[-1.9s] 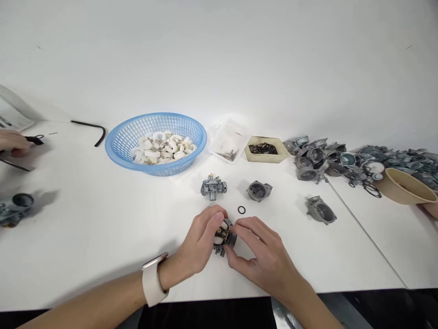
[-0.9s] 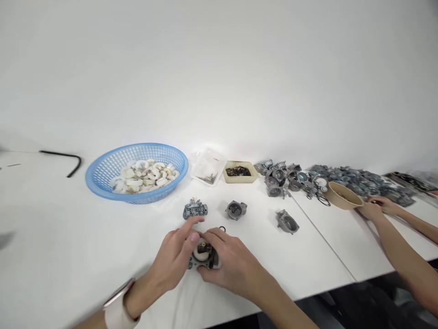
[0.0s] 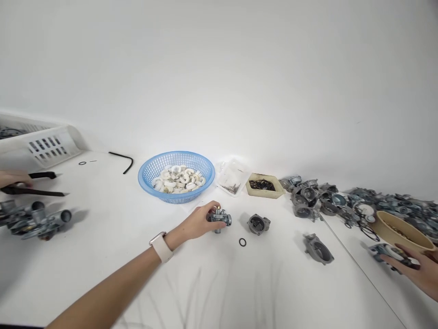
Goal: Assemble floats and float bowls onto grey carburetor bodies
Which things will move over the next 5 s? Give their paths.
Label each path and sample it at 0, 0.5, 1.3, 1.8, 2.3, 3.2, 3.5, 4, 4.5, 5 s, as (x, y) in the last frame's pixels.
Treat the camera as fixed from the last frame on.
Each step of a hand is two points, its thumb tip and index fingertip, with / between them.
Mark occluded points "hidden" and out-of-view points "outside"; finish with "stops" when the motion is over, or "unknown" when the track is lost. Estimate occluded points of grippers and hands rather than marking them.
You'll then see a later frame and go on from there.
grey carburetor body with white float: (362, 248) (381, 251) hidden hidden hidden hidden hidden hidden hidden hidden
grey carburetor body with brass jets: (219, 218) (220, 230) (217, 229) (219, 238) (225, 245) stops
grey metal float bowl: (258, 224) (258, 224) (261, 219) (242, 212) (232, 221) (229, 224) (229, 225) (229, 226) (229, 226) (230, 223)
left hand: (226, 221)/(222, 210) (219, 240)/(224, 223) (227, 243)/(218, 224) (229, 251)/(223, 236) (235, 262)/(229, 241) (235, 260)/(228, 242) (235, 262)/(230, 238) (235, 263)/(227, 248) (236, 261)/(227, 246) (240, 264)/(238, 227)

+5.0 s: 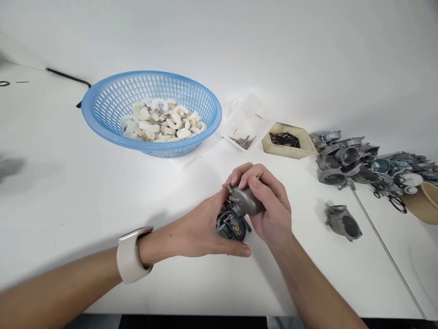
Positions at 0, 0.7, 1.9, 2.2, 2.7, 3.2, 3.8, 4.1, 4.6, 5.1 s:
grey carburetor body with brass jets: (232, 225) (233, 230) (234, 232) (235, 234) (236, 237) (245, 247) (245, 248) (248, 250) (246, 248) (246, 247)
grey metal float bowl: (245, 200) (253, 203) (256, 208) (251, 212) (250, 216) (264, 227) (261, 226) (268, 226) (272, 221) (274, 215)
left hand: (254, 254)/(250, 198) (255, 256)/(237, 209) (247, 253)/(240, 225) (249, 248)/(243, 219) (246, 255)/(243, 228) (254, 264)/(254, 236) (257, 266)/(257, 234) (258, 274)/(256, 233) (249, 281)/(240, 233) (259, 280)/(249, 231)
right hand: (251, 181)/(244, 191) (255, 188)/(250, 195) (251, 198)/(251, 200) (253, 193)/(248, 205) (255, 201)/(246, 207) (270, 210)/(264, 217) (269, 208)/(264, 218) (277, 211)/(268, 217) (282, 207)/(274, 210) (288, 199)/(282, 202)

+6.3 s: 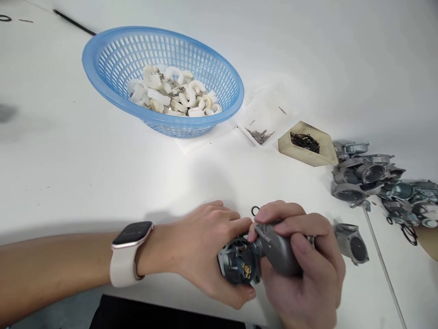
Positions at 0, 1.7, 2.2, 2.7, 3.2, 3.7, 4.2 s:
grey carburetor body with brass jets: (240, 261) (241, 266) (242, 267) (241, 263) (236, 248) (237, 247) (237, 245)
grey metal float bowl: (279, 249) (276, 255) (278, 254) (279, 253) (298, 205) (298, 209) (296, 254)
left hand: (249, 296)/(242, 246) (252, 301)/(244, 251) (244, 296)/(241, 254) (250, 306)/(241, 255) (234, 299)/(257, 228) (231, 292)/(258, 223) (250, 287)/(258, 219)
right hand: (294, 230)/(280, 237) (286, 239)/(284, 246) unknown

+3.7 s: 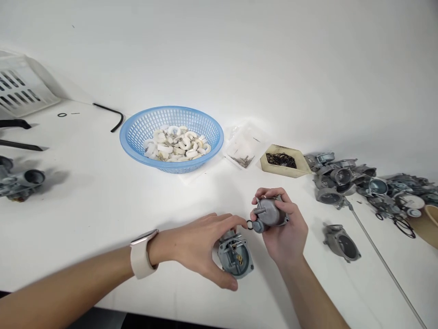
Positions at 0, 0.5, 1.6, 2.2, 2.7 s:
grey carburetor body with brass jets: (234, 254) (234, 252) (234, 261) stops
grey metal float bowl: (270, 213) (268, 244) (271, 283) (268, 282) (271, 279)
left hand: (233, 292)/(249, 231) (248, 285)/(248, 228) (242, 287)/(244, 245) (238, 287)/(251, 247) (246, 291)/(251, 258)
right hand: (275, 202)/(270, 200) (264, 218)/(260, 226) (304, 269)/(274, 265) (300, 273)/(276, 270) (296, 266)/(273, 268)

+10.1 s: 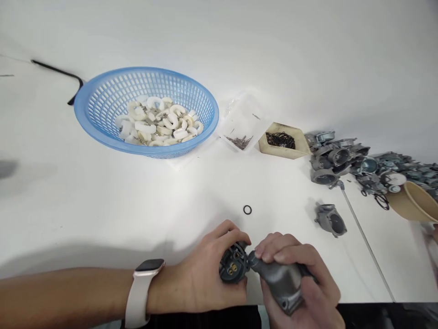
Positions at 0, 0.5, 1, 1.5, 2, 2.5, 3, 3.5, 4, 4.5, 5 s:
grey carburetor body with brass jets: (234, 264) (231, 254) (228, 256) (233, 251) (233, 248) (224, 239) (221, 229) (224, 231) (266, 199) (302, 125) (281, 136)
grey metal float bowl: (280, 280) (261, 177) (259, 187) stops
left hand: (238, 282)/(253, 251) (235, 287)/(246, 243) (224, 287)/(244, 235) (229, 262)/(242, 242) (229, 261)/(243, 240) (226, 254)/(236, 225) (220, 243)/(229, 225) (221, 259)/(225, 226) (224, 233)/(225, 194) (212, 216)/(215, 205) (210, 216)/(213, 205)
right hand: (312, 265)/(286, 262) (257, 179)/(254, 171) (254, 190)/(249, 184) (259, 193)/(257, 188) unknown

